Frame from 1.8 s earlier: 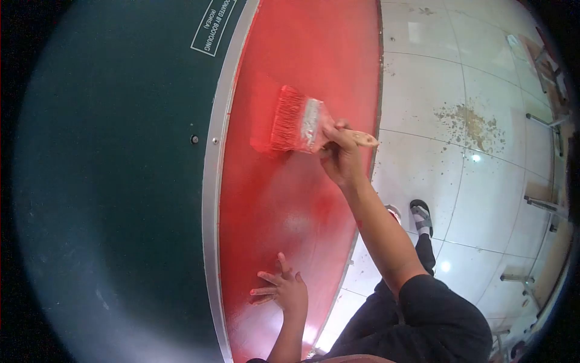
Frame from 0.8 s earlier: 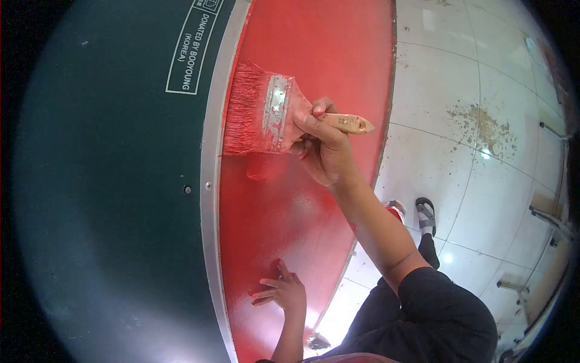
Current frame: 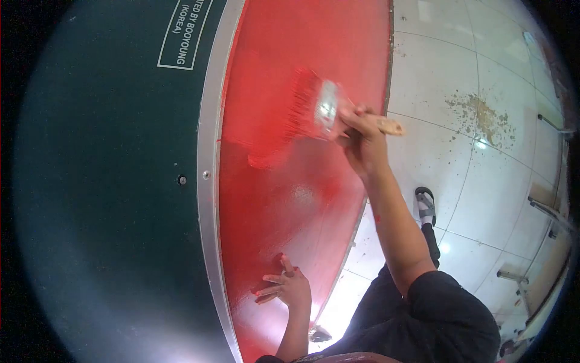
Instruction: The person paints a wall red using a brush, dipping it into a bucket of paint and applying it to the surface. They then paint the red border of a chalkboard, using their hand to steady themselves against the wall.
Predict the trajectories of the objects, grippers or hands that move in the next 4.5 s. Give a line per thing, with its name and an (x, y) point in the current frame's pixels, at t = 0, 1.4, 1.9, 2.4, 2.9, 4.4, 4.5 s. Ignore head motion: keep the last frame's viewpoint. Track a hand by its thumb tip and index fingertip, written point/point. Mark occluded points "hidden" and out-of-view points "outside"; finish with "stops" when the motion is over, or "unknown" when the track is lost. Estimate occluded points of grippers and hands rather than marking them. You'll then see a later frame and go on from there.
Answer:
wide paintbrush with wooden handle: (330, 111) (287, 147) (284, 159) (348, 179) (350, 164) (351, 166) (323, 147)
left hand: (294, 266)/(284, 256) (302, 242)/(283, 229) stops
right hand: (350, 114)/(362, 111) (319, 151)/(334, 142) (313, 163)/(328, 153) (358, 179)/(370, 174) (359, 166)/(370, 162) (366, 170)/(376, 167) (347, 153)/(361, 147)

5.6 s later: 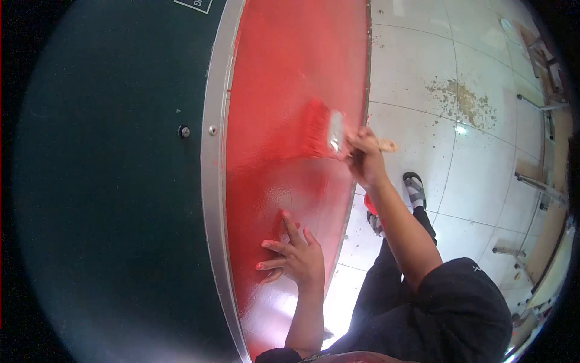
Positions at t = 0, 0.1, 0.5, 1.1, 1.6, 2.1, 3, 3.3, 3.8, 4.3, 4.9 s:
wide paintbrush with wooden handle: (337, 134) (358, 151) (311, 62) (345, 77) (368, 117) (353, 82) (346, 85) (356, 124) (336, 173) (339, 183) (323, 197)
right hand: (353, 137)/(361, 133) (367, 148)/(375, 146) (343, 63)/(357, 61) (365, 82)/(375, 81) (374, 117)/(381, 116) (371, 85)/(383, 85) (367, 94)/(379, 95) (373, 127)/(386, 127) (348, 177)/(356, 176) (349, 184)/(360, 177) (338, 199)/(351, 195)

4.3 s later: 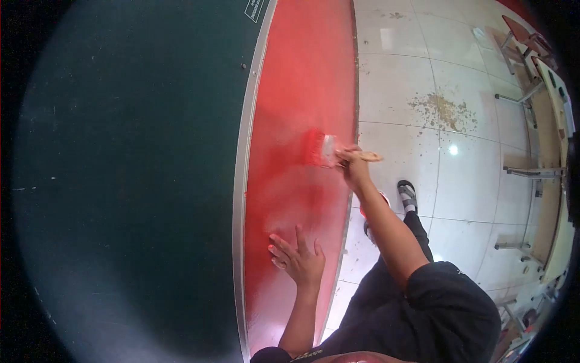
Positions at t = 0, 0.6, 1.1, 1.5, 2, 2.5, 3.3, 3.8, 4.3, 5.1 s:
wide paintbrush with wooden handle: (331, 152) (318, 149) (315, 126) (335, 156) (298, 126) (336, 161) (338, 158) (337, 167) (333, 139) (325, 120)
left hand: (317, 246)/(295, 225) (305, 249)/(288, 227) (304, 246)/(289, 225) (306, 246)/(293, 223) (304, 244)/(292, 223) (303, 242)/(294, 221) (306, 242)/(292, 220) (305, 242)/(293, 219) (308, 237)/(292, 213) (307, 231)/(294, 209)
right hand: (338, 150)/(346, 147) (329, 149)/(338, 146) (328, 133)/(340, 133) (339, 158)/(345, 156) (317, 125)/(329, 122) (339, 157)/(344, 153) (341, 163)/(343, 162) (342, 169)/(348, 170) (345, 144)/(353, 145) (339, 129)/(345, 131)

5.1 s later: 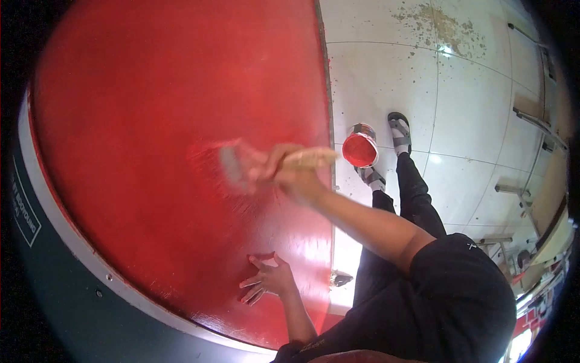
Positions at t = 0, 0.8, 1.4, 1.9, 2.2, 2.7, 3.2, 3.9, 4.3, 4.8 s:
wide paintbrush with wooden handle: (240, 166) (295, 100) (229, 152) (309, 98) (141, 184) (289, 185) (231, 273) (242, 277) (238, 297) (210, 273)
left hand: (274, 252)/(249, 256) (276, 248)/(250, 256) (275, 248)/(249, 257) (278, 249)/(249, 256) (278, 249)/(250, 256) (277, 256)/(254, 257) (282, 298)/(261, 310) (282, 286)/(258, 297) (280, 284)/(258, 299) (276, 282)/(256, 297)
right hand: (266, 175)/(278, 173) (306, 110)/(307, 107) (284, 105)/(286, 104) (321, 102)/(328, 100) (173, 197)/(193, 187) (297, 187)/(298, 183) (251, 274)/(259, 268) (255, 277)/(266, 277) (266, 302)/(278, 304) (242, 282)/(251, 279)

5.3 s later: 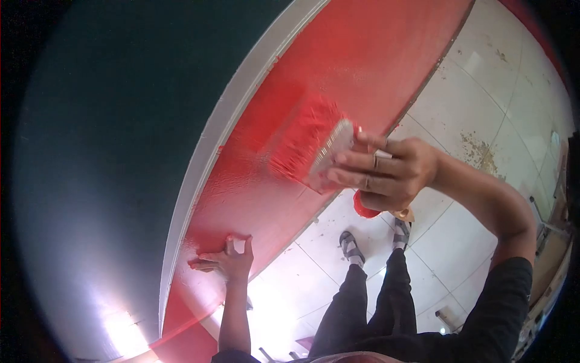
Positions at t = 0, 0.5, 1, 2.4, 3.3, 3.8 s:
wide paintbrush with wooden handle: (332, 154) (345, 153) (357, 152) (352, 165) (335, 106) (347, 147)
left hand: (249, 238)/(229, 234) (251, 238)/(228, 236) (275, 208)/(229, 202) (270, 203)/(231, 203) stops
right hand: (361, 183)/(376, 181) (371, 178)/(384, 178) (377, 168)/(383, 168) (382, 186)/(386, 181) (369, 147)/(390, 146) (378, 179)/(380, 171)

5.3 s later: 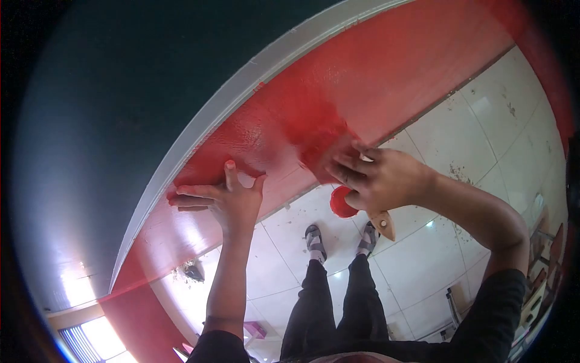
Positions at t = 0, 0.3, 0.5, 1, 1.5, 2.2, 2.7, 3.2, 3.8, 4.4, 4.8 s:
wide paintbrush with wooden handle: (339, 161) (316, 141) (309, 143) (318, 136) (381, 259) (325, 152) (355, 223) (375, 219) (351, 202) (346, 204) (341, 215)
left hand: (261, 173)/(228, 157) (260, 173)/(228, 158) (260, 171)/(225, 161) (263, 174)/(228, 160) (263, 176)/(229, 159) (254, 196)/(252, 170) (269, 197)/(258, 176) (290, 188)/(277, 191) (290, 187)/(277, 185) (288, 187)/(276, 185) (282, 194)/(271, 193)
right hand: (358, 182)/(364, 180) (348, 186)/(369, 183) (340, 197)/(374, 215) (343, 180)/(349, 177) (379, 271)/(379, 272) (335, 171)/(345, 180) (357, 226)/(360, 226) (378, 222)/(383, 223) (350, 202)/(352, 204) (343, 203)/(348, 207) (337, 213)/(343, 216)

